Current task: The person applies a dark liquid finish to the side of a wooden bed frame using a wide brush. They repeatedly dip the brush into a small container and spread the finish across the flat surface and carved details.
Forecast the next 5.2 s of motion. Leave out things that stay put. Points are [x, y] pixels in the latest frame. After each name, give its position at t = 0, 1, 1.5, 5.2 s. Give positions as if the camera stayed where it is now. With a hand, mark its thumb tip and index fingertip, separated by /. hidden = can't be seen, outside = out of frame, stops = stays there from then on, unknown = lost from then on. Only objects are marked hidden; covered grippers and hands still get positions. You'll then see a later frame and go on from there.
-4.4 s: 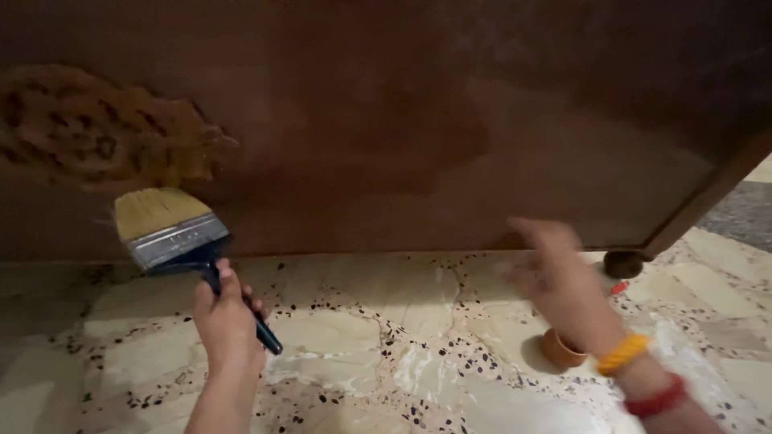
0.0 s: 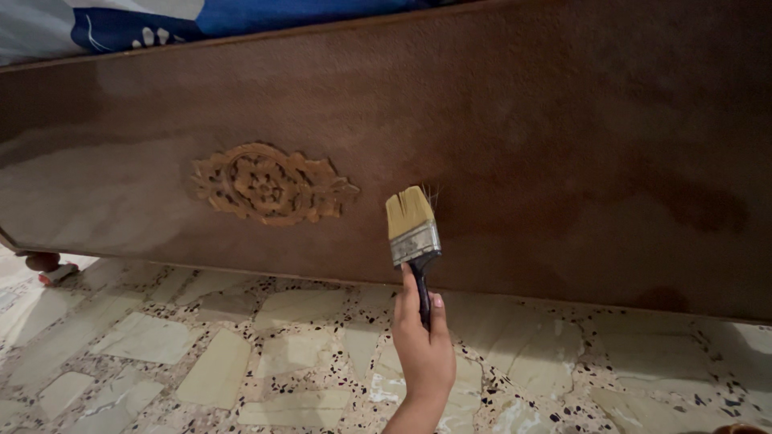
wide paintbrush with dark handle: [415, 247] [460, 246] [511, 298] [316, 252]
left hand: [435, 296]/[405, 263] [466, 296]/[445, 255] [489, 341]/[491, 291] [310, 276]/[319, 290]

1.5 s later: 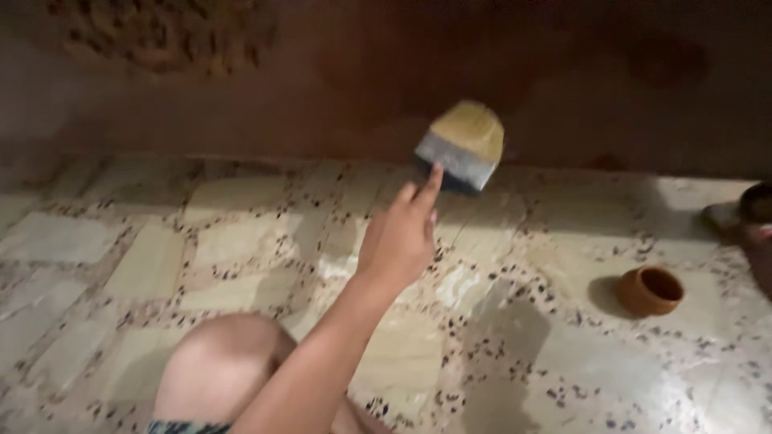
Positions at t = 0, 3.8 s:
wide paintbrush with dark handle: [456, 163] [227, 119]
left hand: [431, 210]/[436, 157] [224, 150]/[238, 166]

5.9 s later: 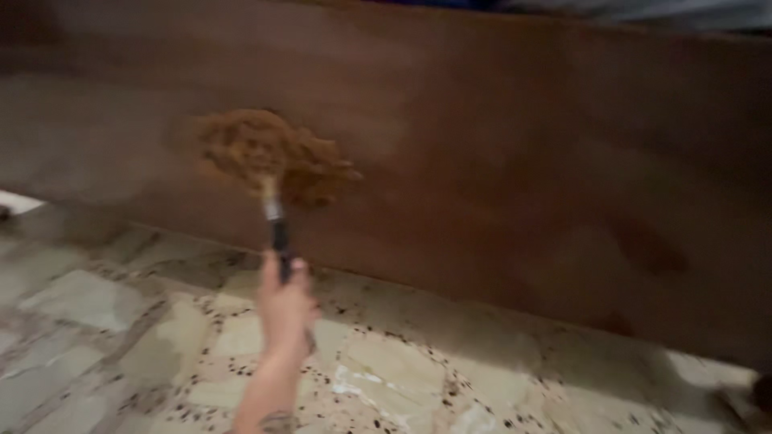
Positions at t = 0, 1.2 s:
wide paintbrush with dark handle: [275, 217] [485, 279]
left hand: [304, 261]/[284, 242] [462, 324]/[451, 289]
right hand: [702, 404]/[727, 387] [723, 413]/[745, 396]

